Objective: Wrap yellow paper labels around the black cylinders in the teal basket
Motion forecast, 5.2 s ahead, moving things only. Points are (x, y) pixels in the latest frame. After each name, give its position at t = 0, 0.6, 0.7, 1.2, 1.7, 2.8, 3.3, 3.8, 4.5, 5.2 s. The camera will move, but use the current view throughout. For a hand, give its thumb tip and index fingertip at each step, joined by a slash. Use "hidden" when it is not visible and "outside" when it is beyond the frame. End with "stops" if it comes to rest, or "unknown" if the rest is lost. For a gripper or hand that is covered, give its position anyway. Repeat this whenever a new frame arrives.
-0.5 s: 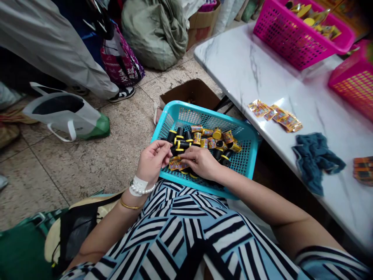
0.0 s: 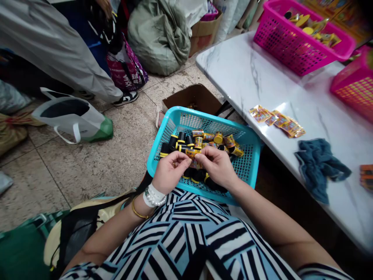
yellow printed paper label: (192, 154) (182, 165) (185, 158) (194, 161) (184, 162) (191, 160) (189, 162) (187, 160) (199, 167) (203, 157)
black cylinder with yellow cap: hidden hidden hidden hidden hidden hidden hidden hidden (230, 164) (224, 158)
left hand: (191, 159)/(188, 161) (185, 157)/(181, 158) (183, 156)/(180, 156) (187, 163)/(189, 166) (182, 158)/(179, 159) (180, 162)/(183, 165) (185, 162)/(184, 164) (182, 160)/(182, 160) (202, 164)/(200, 169) (204, 156)/(201, 157)
right hand: (196, 155)/(200, 163) (184, 163)/(187, 173) (187, 160)/(188, 168) (199, 154)/(202, 167) (260, 132)/(267, 122) (198, 154)/(201, 165) (195, 159)/(197, 169) (189, 164)/(188, 164) (229, 165)/(233, 157) (224, 163)/(225, 149)

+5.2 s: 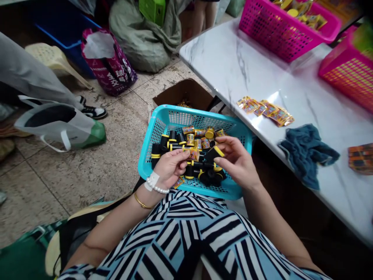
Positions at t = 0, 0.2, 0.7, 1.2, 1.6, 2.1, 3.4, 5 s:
yellow printed paper label: (192, 155) (197, 154) (197, 153) (196, 156) (203, 158) (214, 163) (202, 165) (196, 158)
black cylinder with yellow cap: (213, 154) (210, 156) (209, 156) (211, 159) (218, 162) (236, 175) (206, 167) (198, 159)
left hand: (193, 154)/(190, 155) (198, 154)/(195, 155) (198, 152)/(194, 155) (198, 150)/(193, 158) (205, 152)/(199, 158) (208, 163)/(199, 155) (207, 169)/(200, 162) (201, 154)/(193, 153)
right hand: (213, 159)/(214, 145) (214, 159)/(212, 147) (208, 159)/(212, 151) (210, 161)/(216, 154) (212, 168)/(223, 157) (227, 182)/(239, 169) (209, 177)/(211, 165) (200, 162)/(197, 154)

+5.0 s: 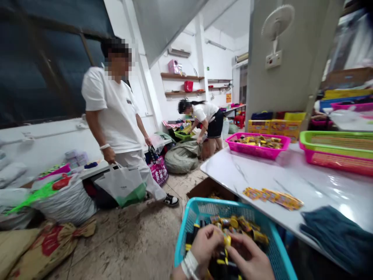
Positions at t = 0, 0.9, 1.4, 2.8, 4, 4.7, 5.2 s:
yellow printed paper label: (224, 240) (230, 247) hidden hidden hidden hidden hidden
black cylinder with yellow cap: (227, 242) (233, 255) hidden hidden hidden hidden hidden
yellow printed paper label: hidden hidden hidden (252, 192) (220, 245) (221, 250) (224, 247)
left hand: (224, 231)/(223, 238) (234, 244)/(236, 257) (227, 242)/(231, 250) (226, 265)/(226, 258) (222, 247)/(221, 255) (219, 245)/(218, 252) (216, 242)/(219, 251)
right hand: (228, 245)/(227, 239) (240, 255)/(235, 252) (270, 262)/(265, 260) (252, 196)/(252, 198) (222, 253)/(229, 260) (225, 252)/(231, 263) (226, 238)/(234, 257)

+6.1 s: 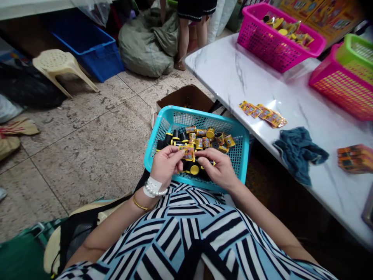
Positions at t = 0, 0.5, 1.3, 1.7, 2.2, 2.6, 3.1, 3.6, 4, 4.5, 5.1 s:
yellow printed paper label: (187, 152) (187, 150) (192, 150) (193, 150) (195, 153) (194, 156) (196, 153) (194, 153) (196, 155) (201, 157) (219, 158)
black cylinder with yellow cap: hidden (205, 160) (203, 151) (204, 152) (200, 155) (197, 156) (198, 153) (197, 154) (200, 157) (202, 157) (219, 158)
left hand: (187, 151)/(183, 154) (185, 149)/(182, 150) (192, 148)/(191, 150) (194, 149)/(193, 147) (203, 152)/(203, 149) (201, 158)/(200, 152) (200, 154)/(199, 151) (199, 149)/(197, 154) (204, 152)/(199, 157) (203, 147)/(199, 158) (193, 150)/(194, 153)
right hand: (198, 160)/(193, 158) (200, 168)/(197, 154) (200, 157)/(206, 147) (201, 158)/(208, 147) (204, 161)/(203, 149) (201, 163)/(202, 154) (200, 161)/(202, 152) (200, 163)/(203, 148) (201, 158)/(202, 157) (207, 160)/(206, 158) (223, 154)/(220, 148)

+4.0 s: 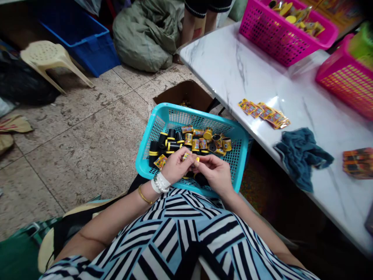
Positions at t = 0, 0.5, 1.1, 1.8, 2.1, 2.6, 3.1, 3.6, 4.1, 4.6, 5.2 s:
yellow printed paper label: (191, 159) (196, 161) (215, 161) hidden hidden hidden hidden hidden hidden hidden hidden
black cylinder with yellow cap: (194, 160) (196, 161) (215, 161) hidden hidden hidden hidden hidden hidden hidden hidden
yellow printed paper label: (160, 162) (160, 162) (163, 164) (166, 167) (172, 167) (176, 161) (178, 153) (185, 155) (186, 158) (182, 152) (176, 155)
left hand: (199, 155)/(194, 160) (197, 150)/(193, 162) (186, 154)/(189, 156) (168, 161)/(163, 158) (172, 166)/(174, 163) (176, 166)/(175, 156) (176, 157)/(171, 161) (171, 168)/(178, 168) (174, 163)/(176, 163) (176, 163)/(173, 159) (169, 157)/(166, 161)
right hand: (195, 162)/(197, 160) (202, 164)/(200, 162) (220, 158)/(217, 151) (209, 173)/(207, 168) (194, 175)/(191, 164) (182, 166)/(180, 161) (177, 155)/(183, 160) (195, 150)/(194, 164) (197, 158)/(194, 170) (181, 160)/(183, 170) (189, 174)/(186, 171)

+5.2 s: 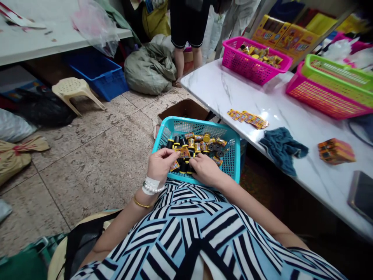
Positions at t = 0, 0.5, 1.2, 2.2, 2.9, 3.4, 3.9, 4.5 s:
yellow printed paper label: (184, 153) (188, 155) (187, 157) (187, 156) (188, 156) (187, 154) (189, 157) (192, 157)
black cylinder with yellow cap: hidden hidden (201, 165) (198, 155) (197, 158) (192, 159) stops
left hand: (180, 152)/(176, 156) (186, 156)/(183, 160) (187, 156)/(184, 158) (186, 154)/(186, 155) (183, 151)/(183, 154) (194, 152)/(195, 157) (190, 156)/(191, 155) (193, 156)/(194, 158)
right hand: (195, 171)/(192, 169) (193, 158)/(191, 154) (205, 167)/(200, 161) (200, 158)/(199, 152) (196, 164)/(198, 154) (192, 164)/(191, 153) (197, 163)/(194, 154) (196, 165)/(197, 157)

